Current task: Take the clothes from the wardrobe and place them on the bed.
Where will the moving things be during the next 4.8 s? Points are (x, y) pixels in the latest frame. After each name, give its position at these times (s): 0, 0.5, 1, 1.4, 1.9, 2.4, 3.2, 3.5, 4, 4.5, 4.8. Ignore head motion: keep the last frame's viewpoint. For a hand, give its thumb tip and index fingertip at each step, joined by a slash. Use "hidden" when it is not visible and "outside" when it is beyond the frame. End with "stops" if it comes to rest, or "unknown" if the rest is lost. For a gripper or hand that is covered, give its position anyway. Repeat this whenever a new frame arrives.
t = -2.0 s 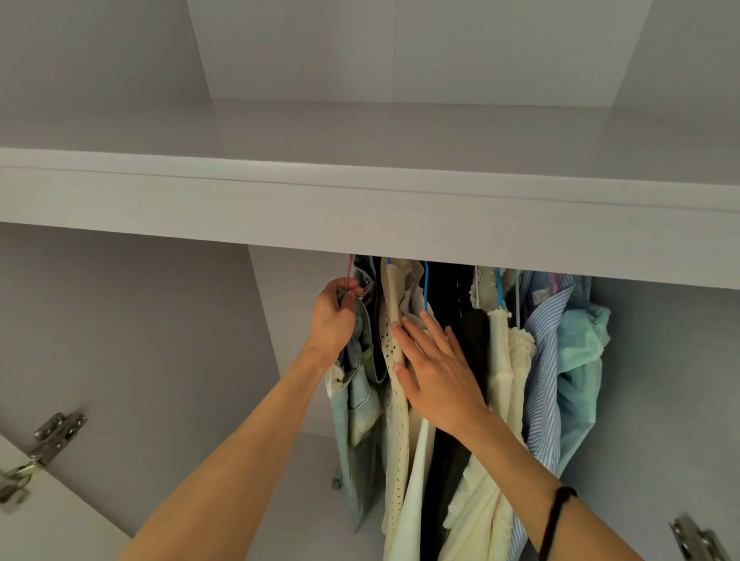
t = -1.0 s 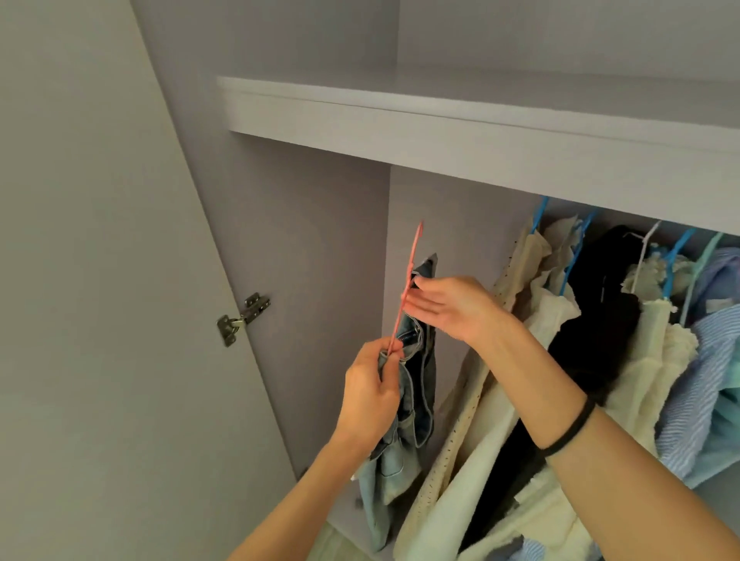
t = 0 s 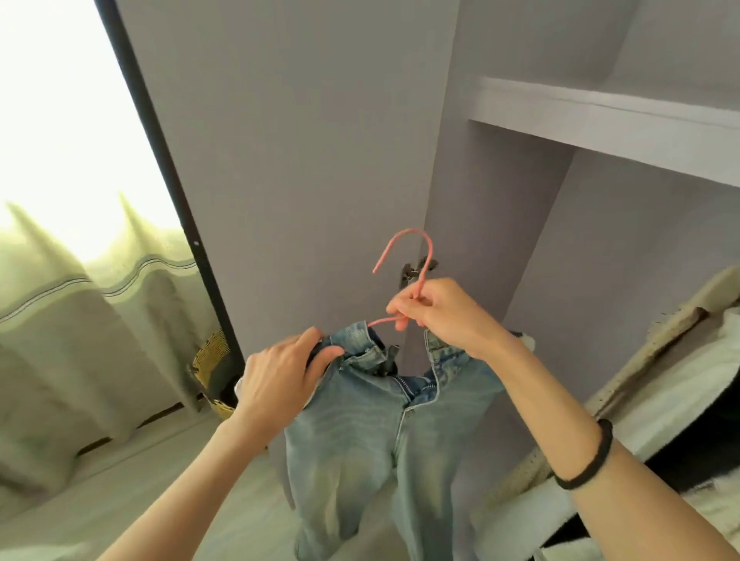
blue jeans on pink hanger: (387, 434) (215, 513) outside hidden hidden hidden outside outside outside stops
left hand: (342, 345)/(317, 353) (72, 497)/(52, 526) unknown
right hand: (393, 299)/(384, 313) (227, 361)/(225, 353) outside unknown

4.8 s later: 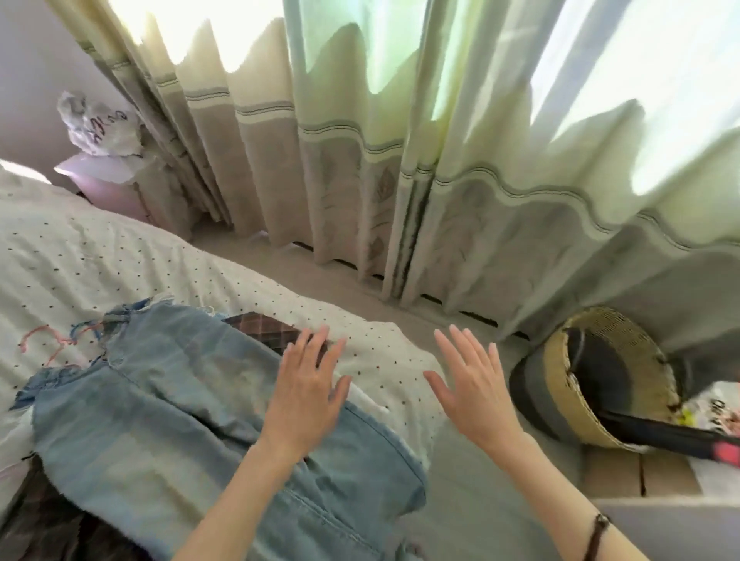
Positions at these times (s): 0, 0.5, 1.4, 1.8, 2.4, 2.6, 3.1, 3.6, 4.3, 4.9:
left hand: (345, 373)/(339, 342) outside unknown
right hand: (425, 371)/(438, 334) outside unknown

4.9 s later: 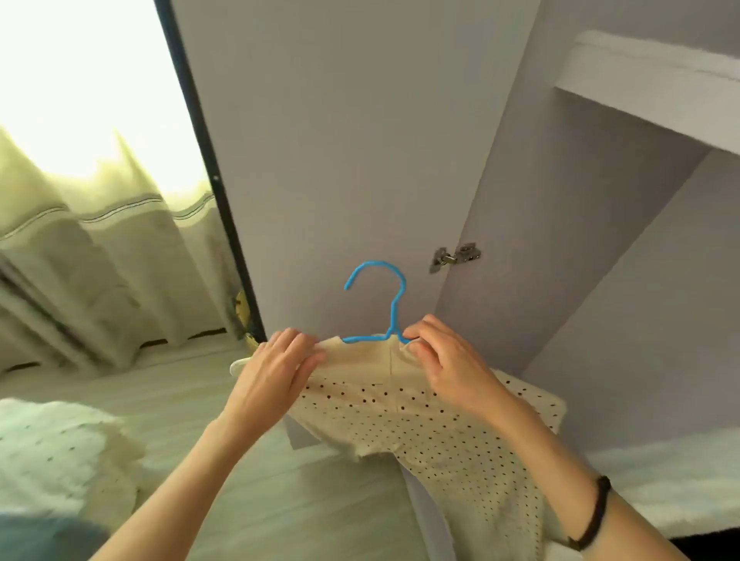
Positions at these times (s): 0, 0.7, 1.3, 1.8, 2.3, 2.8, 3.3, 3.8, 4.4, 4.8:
cream polka-dot pants on blue hanger: (428, 434) outside outside hidden hidden hidden outside outside outside outside
left hand: (322, 347)/(316, 348) outside unknown
right hand: (410, 335)/(400, 339) outside unknown

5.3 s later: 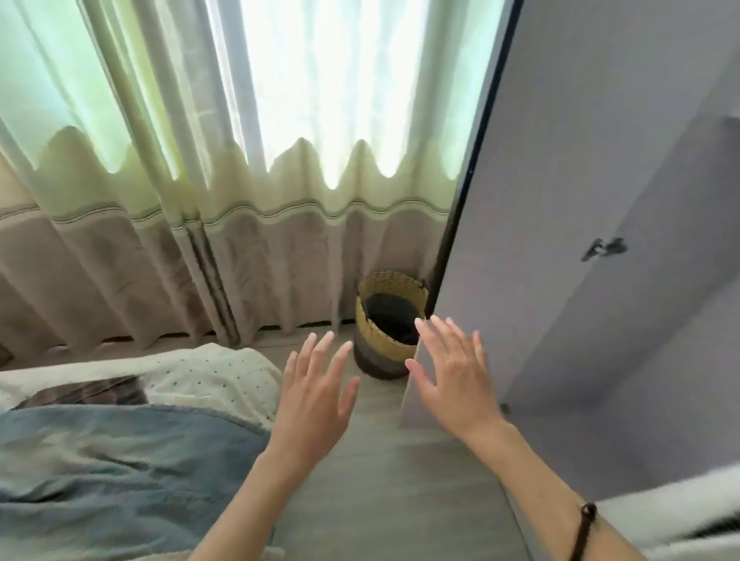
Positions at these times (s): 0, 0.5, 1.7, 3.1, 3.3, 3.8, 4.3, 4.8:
white trousers on blue hanger: (671, 509) (671, 509) (671, 509) outside outside outside (617, 370) (442, 392)
left hand: (354, 378)/(346, 348) (589, 326)/(581, 302) outside outside outside (677, 298)/(683, 295) (577, 280)/(561, 290) (410, 295)/(407, 311)
right hand: (408, 357)/(415, 317) (674, 341)/(695, 314) outside outside outside outside (662, 262)/(670, 281) (464, 256)/(475, 275)

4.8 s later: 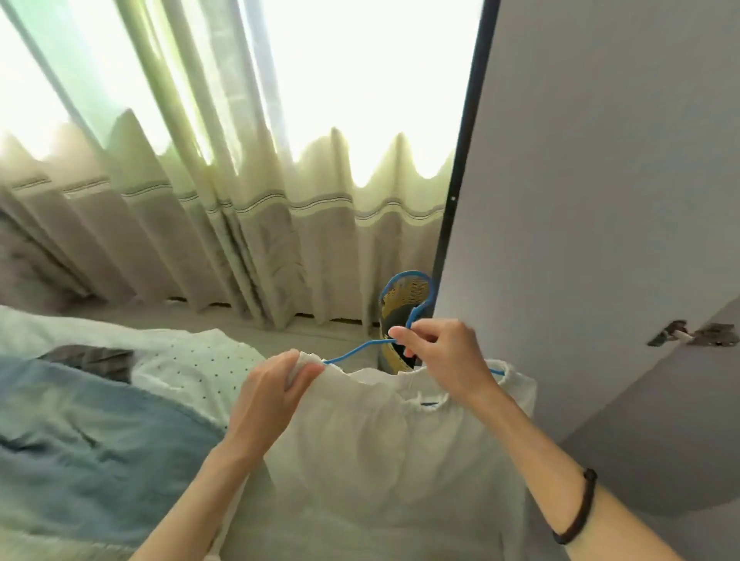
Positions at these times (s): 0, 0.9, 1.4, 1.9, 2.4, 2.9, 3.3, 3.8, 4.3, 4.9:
white trousers on blue hanger: (387, 468) outside outside hidden hidden outside outside outside outside outside
left hand: (316, 361)/(296, 386) outside unknown
right hand: (390, 325)/(403, 355) (148, 479)/(144, 462) outside unknown

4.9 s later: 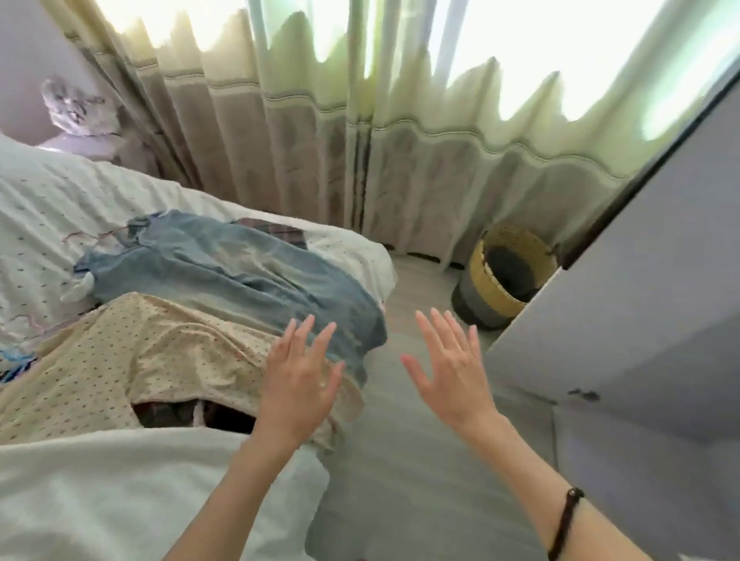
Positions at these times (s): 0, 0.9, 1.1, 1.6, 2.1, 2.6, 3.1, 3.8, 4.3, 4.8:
left hand: (340, 360)/(331, 332) outside outside outside outside outside outside outside outside outside/(734, 244)
right hand: (404, 353)/(417, 315) outside outside outside outside outside outside outside outside outside

